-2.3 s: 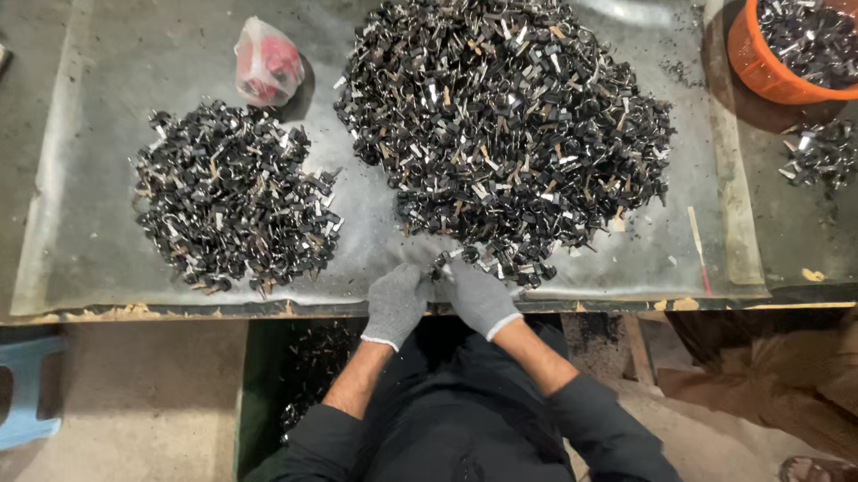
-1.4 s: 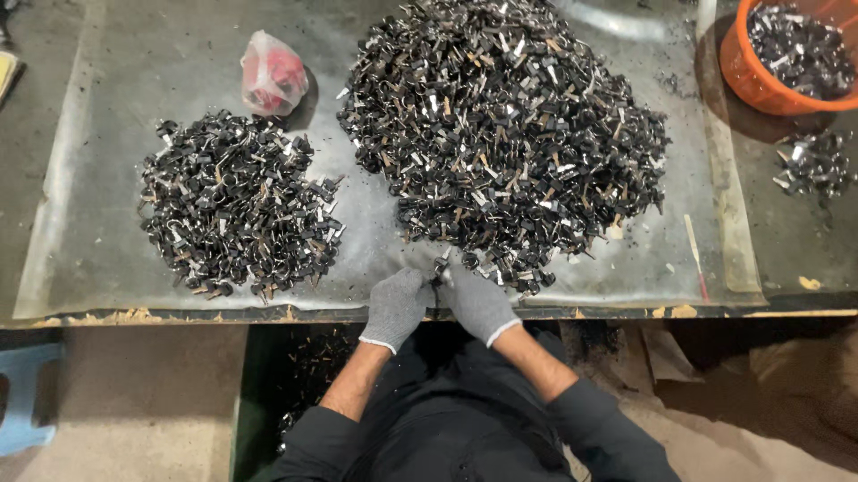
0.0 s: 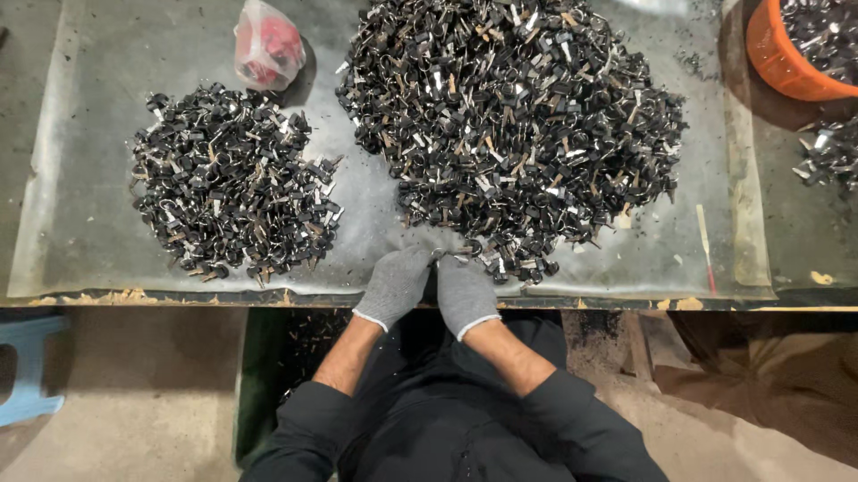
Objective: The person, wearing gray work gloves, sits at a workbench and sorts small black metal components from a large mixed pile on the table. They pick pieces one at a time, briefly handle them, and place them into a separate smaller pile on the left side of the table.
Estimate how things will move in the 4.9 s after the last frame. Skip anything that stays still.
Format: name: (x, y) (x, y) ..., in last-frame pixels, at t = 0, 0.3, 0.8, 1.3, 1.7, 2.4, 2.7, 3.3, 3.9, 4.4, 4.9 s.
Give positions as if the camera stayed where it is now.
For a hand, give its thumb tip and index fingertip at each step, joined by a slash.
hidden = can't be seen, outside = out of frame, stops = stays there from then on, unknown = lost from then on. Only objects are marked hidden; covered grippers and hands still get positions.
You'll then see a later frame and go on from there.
left hand: (426, 268)/(431, 255) (426, 265)/(428, 254) (426, 268)/(422, 250) (422, 271)/(426, 263) (424, 270)/(428, 262) (424, 267)/(430, 252) (422, 269)/(421, 253) (420, 269)/(427, 248) (424, 273)/(421, 268) (424, 276)/(422, 275) (420, 270)/(421, 267)
right hand: (450, 275)/(453, 268) (451, 272)/(452, 268) (440, 277)/(440, 274) (447, 285)/(456, 254) (448, 270)/(448, 243) (447, 276)/(447, 268) (448, 273)/(459, 262) (442, 276)/(448, 265) (443, 280)/(457, 272) (440, 282)/(444, 274) (453, 274)/(450, 256)

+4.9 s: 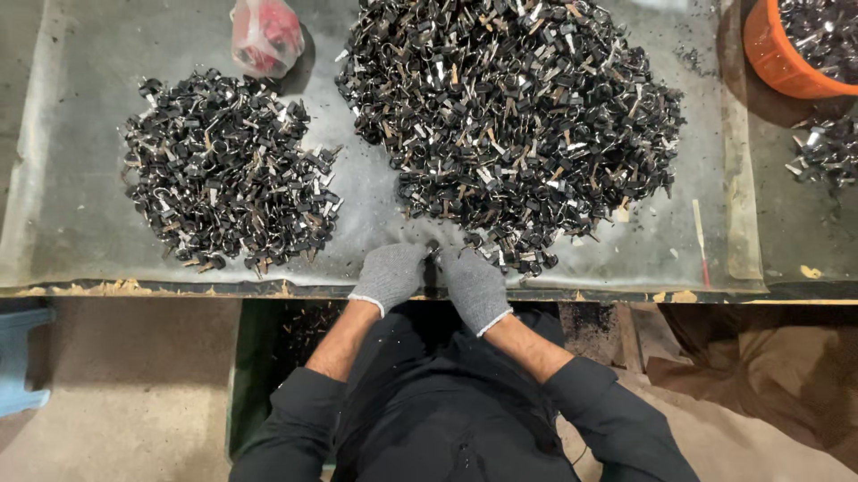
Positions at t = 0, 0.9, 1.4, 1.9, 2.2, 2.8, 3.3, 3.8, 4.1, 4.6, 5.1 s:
black component with metal prong: (433, 248) (433, 247) (430, 254) (376, 230) (340, 213) stops
left hand: (418, 263)/(419, 260) (426, 260)/(422, 257) (417, 263)/(417, 260) (396, 233)/(386, 233) (470, 241)/(475, 227) (422, 261)/(425, 251) (420, 261)/(423, 250) (424, 261)/(427, 253) (423, 264)/(425, 254) (420, 262)/(431, 242) (423, 267)/(417, 266)
right hand: (451, 267)/(448, 249) (439, 269)/(450, 265) (439, 262)/(446, 230) (442, 282)/(447, 255) (454, 296)/(463, 283) (440, 267)/(450, 258) (442, 272)/(449, 232) (449, 260)/(457, 253) (445, 262)/(449, 244) (430, 272)/(432, 266) (442, 275)/(444, 269)

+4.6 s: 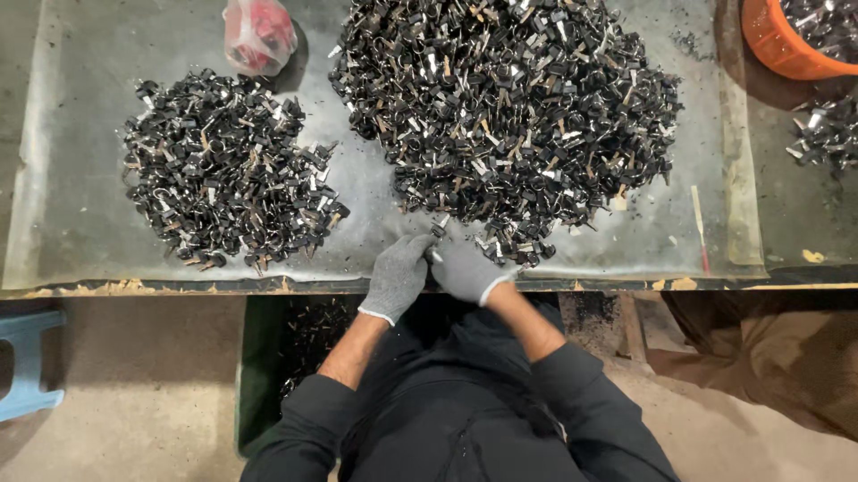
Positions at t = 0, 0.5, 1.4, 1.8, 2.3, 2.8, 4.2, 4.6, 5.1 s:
small metal hand tool: (436, 257) (438, 262) (430, 281) (453, 260) (438, 252) hidden hidden hidden hidden
left hand: (419, 255)/(429, 235) (422, 260)/(416, 259) (435, 242)/(449, 223) (427, 255)/(422, 241) (422, 253)/(424, 243) (425, 255)/(425, 249) stops
right hand: (429, 265)/(432, 260) (441, 268)/(444, 262) (431, 295)/(430, 266) (449, 268)/(461, 256) (450, 259)/(452, 254) (455, 261)/(456, 247) (451, 257)/(454, 250) (453, 263)/(449, 254) (456, 270)/(451, 252)

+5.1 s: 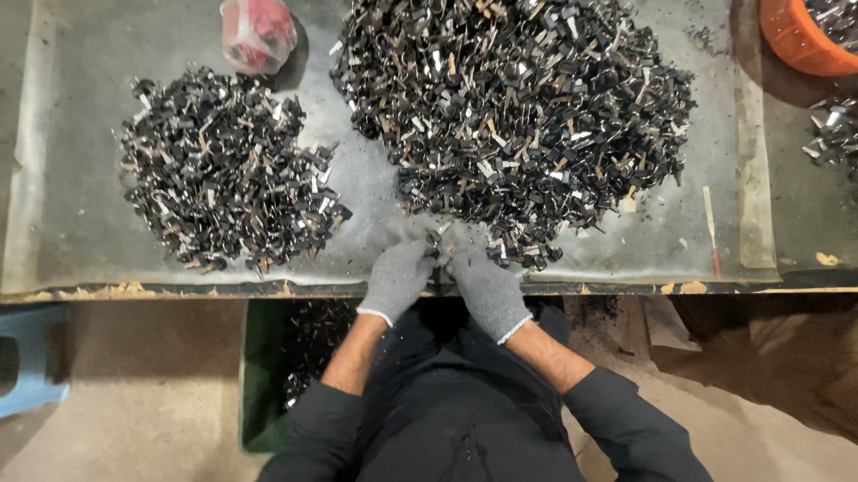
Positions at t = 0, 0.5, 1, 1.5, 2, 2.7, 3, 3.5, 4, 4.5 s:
small metal hand tool: hidden hidden (462, 249) (443, 248) (443, 249) (442, 250) (443, 252) (445, 255) (500, 292) hidden
left hand: (427, 261)/(426, 255) (425, 260)/(425, 255) (428, 260)/(426, 251) (424, 255)/(427, 249) (427, 258)/(430, 247) (425, 260)/(427, 249) (426, 266)/(422, 265) (420, 258)/(416, 260) (498, 266)/(496, 245) (420, 260)/(427, 244)
right hand: (461, 271)/(455, 254) (459, 263)/(452, 234) (450, 255)/(454, 240) (449, 258)/(457, 250) (445, 258)/(443, 233) (444, 262)/(449, 246) (444, 268)/(451, 256) (447, 267)/(454, 260) (515, 299)/(509, 287) (477, 251)/(477, 230)

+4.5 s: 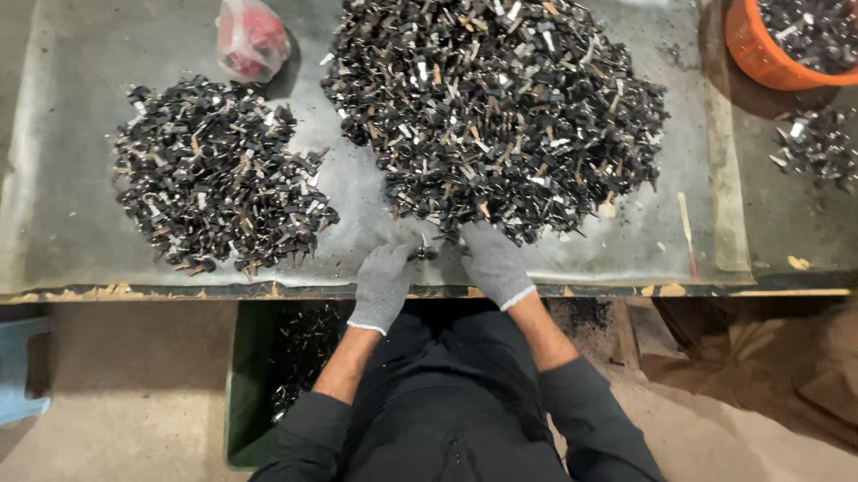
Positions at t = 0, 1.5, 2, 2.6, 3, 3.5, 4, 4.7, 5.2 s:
black component with metal prong: (424, 253) (428, 245) (429, 236) (426, 246) (425, 249) (430, 244) hidden hidden hidden
left hand: (408, 265)/(414, 248) (413, 262)/(415, 252) (412, 261)/(418, 239) (414, 263)/(411, 254) (414, 266)/(410, 265) (424, 272)/(416, 269) (427, 256)/(433, 243) (414, 262)/(411, 249) (416, 266)/(417, 247)
right hand: (463, 255)/(463, 234) (436, 263)/(437, 257) (435, 262)/(441, 259) (431, 266)/(438, 255) (437, 266)/(441, 256) (439, 270)/(439, 249) (444, 282)/(450, 269) (447, 268)/(462, 270) (434, 279)/(440, 248)

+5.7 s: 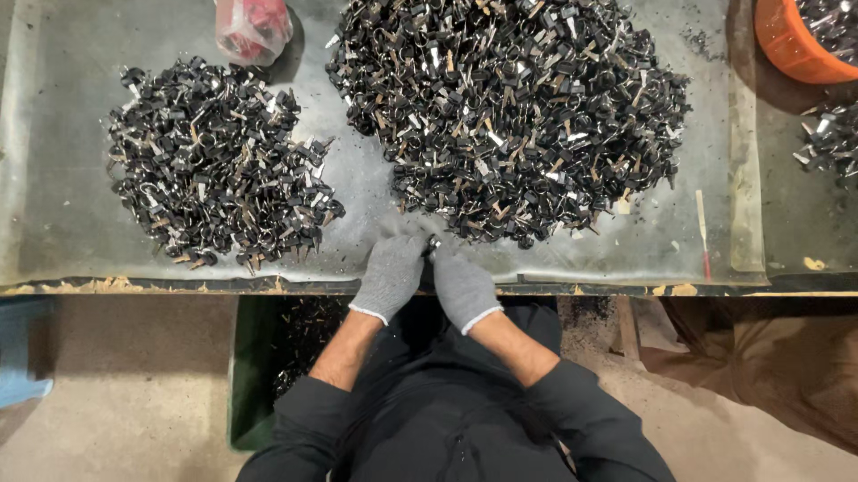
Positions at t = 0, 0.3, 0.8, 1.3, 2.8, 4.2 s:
small metal hand tool: hidden hidden hidden hidden (449, 260) (430, 259)
left hand: (418, 259)/(423, 238) (415, 255)/(422, 234) (419, 260)/(420, 254) (413, 258)/(423, 231) (421, 260)/(416, 259) (417, 263)/(418, 261)

